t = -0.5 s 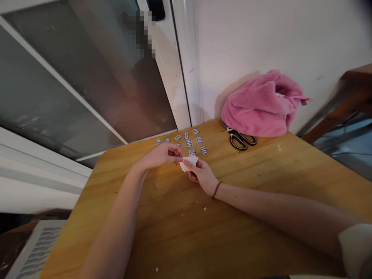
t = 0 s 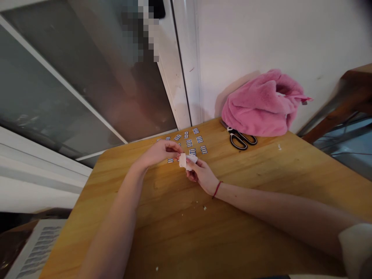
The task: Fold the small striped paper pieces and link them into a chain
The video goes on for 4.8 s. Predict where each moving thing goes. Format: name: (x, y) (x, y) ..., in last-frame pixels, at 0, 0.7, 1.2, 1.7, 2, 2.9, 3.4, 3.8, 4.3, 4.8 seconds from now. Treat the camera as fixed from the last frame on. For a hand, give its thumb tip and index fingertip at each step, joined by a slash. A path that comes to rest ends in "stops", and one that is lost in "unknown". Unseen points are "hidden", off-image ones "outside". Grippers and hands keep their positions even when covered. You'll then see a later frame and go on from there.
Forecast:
stack of small paper pieces: (190, 162) (189, 161) (190, 161) (189, 160) (189, 160) (189, 160) (190, 160) (187, 163) (185, 167) (185, 167)
small striped paper piece: (183, 160) (181, 156) (181, 156) (172, 149) (157, 144) (159, 146) (161, 149) stops
small striped paper piece: hidden hidden hidden hidden hidden hidden hidden (180, 160) (153, 161) (161, 160)
left hand: (181, 156)/(183, 155) (179, 152)/(182, 151) (179, 153)/(182, 151) (169, 147)/(172, 144) (154, 143)/(157, 142) (156, 147)/(158, 145) (159, 155)/(161, 154) (159, 155)/(164, 154) (158, 160)/(159, 159) (157, 165)/(161, 157)
right hand: (187, 158)/(185, 164) (183, 164)/(185, 166) (184, 162)/(186, 166) (184, 163)/(187, 166) (184, 163)/(187, 166) (184, 164)/(187, 167) (184, 163)/(186, 166) (182, 166)/(183, 169) (179, 171)/(181, 174) (178, 172)/(180, 175)

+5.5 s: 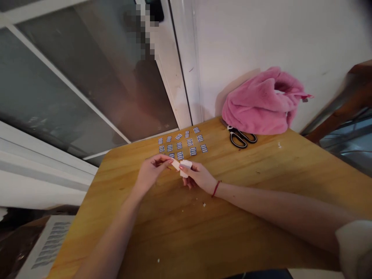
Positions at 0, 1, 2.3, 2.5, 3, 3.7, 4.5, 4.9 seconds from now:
small striped paper piece: (176, 164) (153, 144) stops
small striped paper piece: hidden hidden hidden hidden hidden hidden (147, 156) (154, 161)
left hand: (169, 160)/(169, 160) (155, 147)/(154, 141) (150, 152)/(153, 151) (154, 156)/(157, 155) (155, 151)/(158, 146) (181, 165)/(182, 165) (152, 156)/(153, 158) (155, 163)/(154, 165)
right hand: (180, 166)/(178, 172) (179, 169)/(177, 174) (181, 164)/(183, 171) (180, 165)/(182, 171) (187, 159)/(182, 165) (178, 169)/(182, 171) stops

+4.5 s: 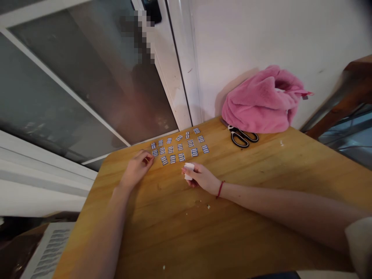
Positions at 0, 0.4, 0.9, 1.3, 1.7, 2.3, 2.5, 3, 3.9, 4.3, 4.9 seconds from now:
stack of small paper pieces: (189, 170) (189, 170) (188, 172) (184, 173) (184, 176) (185, 177) (185, 181) (187, 183) (185, 187) (188, 185) (188, 180)
small striped paper piece: (148, 159) (155, 163) stops
small striped paper piece: hidden hidden hidden hidden hidden hidden hidden hidden hidden (173, 179) (170, 172)
left hand: (153, 159)/(154, 160) (157, 166)/(155, 168) (166, 157)/(167, 159) (179, 165)/(181, 164) (184, 171)/(185, 170) (183, 173)/(183, 171) (180, 179)/(179, 178) (146, 179)/(148, 177) (161, 182)/(164, 179) (168, 178)/(170, 178) (171, 178)/(173, 175)
right hand: (182, 168)/(184, 174) (182, 168)/(184, 174) (182, 169)/(182, 171) (181, 173)/(181, 176) (180, 177)/(183, 178) (180, 177)/(184, 179) (178, 184)/(184, 184) (177, 187)/(185, 185) (178, 188)/(183, 190) (177, 187)/(185, 186) (182, 173)/(183, 178)

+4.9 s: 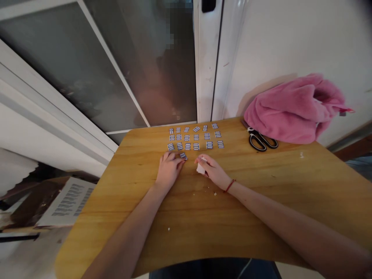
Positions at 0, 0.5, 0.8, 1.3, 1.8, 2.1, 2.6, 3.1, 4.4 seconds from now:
stack of small paper pieces: (201, 167) (199, 167) (194, 168) (181, 159) (179, 159) (188, 163) (184, 164) (181, 163) (174, 158)
small striped paper piece: hidden hidden hidden hidden hidden hidden hidden (198, 162) (190, 159)
left hand: (184, 162)/(186, 160) (184, 164)/(187, 158) (197, 172)/(195, 167) (185, 161)/(185, 160) (182, 161)/(184, 160) (191, 167)/(193, 164) (186, 162)/(188, 164) (183, 161)/(186, 163) (180, 157)/(180, 158)
right hand: (198, 158)/(196, 164) (195, 165)/(198, 159) (194, 163)/(195, 163) (201, 154)/(198, 159) (197, 158)/(201, 169) (198, 159)/(201, 170) (201, 156)/(195, 152) (207, 162)/(199, 153) (194, 163)/(195, 164)

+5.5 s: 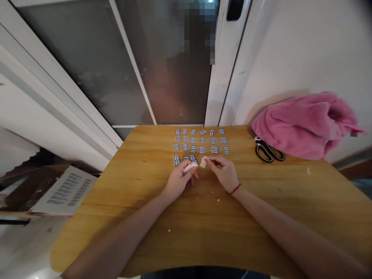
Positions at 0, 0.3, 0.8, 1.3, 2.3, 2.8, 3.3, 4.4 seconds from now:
stack of small paper pieces: (189, 167) (188, 166) (190, 166) (196, 171) (197, 171) (197, 167) (205, 181) hidden
small striped paper piece: (203, 162) (220, 157) (216, 165) (217, 164) stops
small striped paper piece: hidden hidden hidden hidden (228, 155) (230, 162) stops
left hand: (197, 166)/(195, 169) (195, 166)/(192, 169) (194, 167)/(193, 172) (199, 171)/(200, 171) (200, 170)/(199, 172) (198, 168)/(196, 168) (205, 178)/(201, 181) (183, 174)/(179, 171)
right hand: (206, 160)/(206, 162) (219, 155)/(223, 158) (223, 167)/(218, 168) (215, 172)/(212, 166) (230, 161)/(229, 161) (229, 163)/(227, 158) (210, 174)/(209, 178) (210, 172)/(209, 175)

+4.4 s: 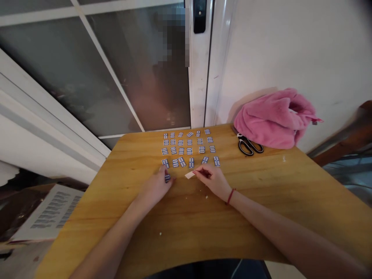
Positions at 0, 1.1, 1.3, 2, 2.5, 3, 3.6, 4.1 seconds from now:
small striped paper piece: (189, 174) (176, 176) stops
left hand: (172, 177)/(168, 174) (161, 166)/(164, 162) (159, 166)/(163, 160) (159, 168)/(161, 161) (176, 173)/(173, 162) (176, 171)/(173, 162) (174, 169)/(172, 161) (171, 175)/(177, 174)
right hand: (195, 172)/(196, 175) (183, 180)/(179, 175) (186, 177)/(180, 172) (187, 179)/(179, 174) (188, 176)/(182, 172) (182, 175)/(182, 165) (184, 175)/(181, 163) (191, 170)/(189, 170)

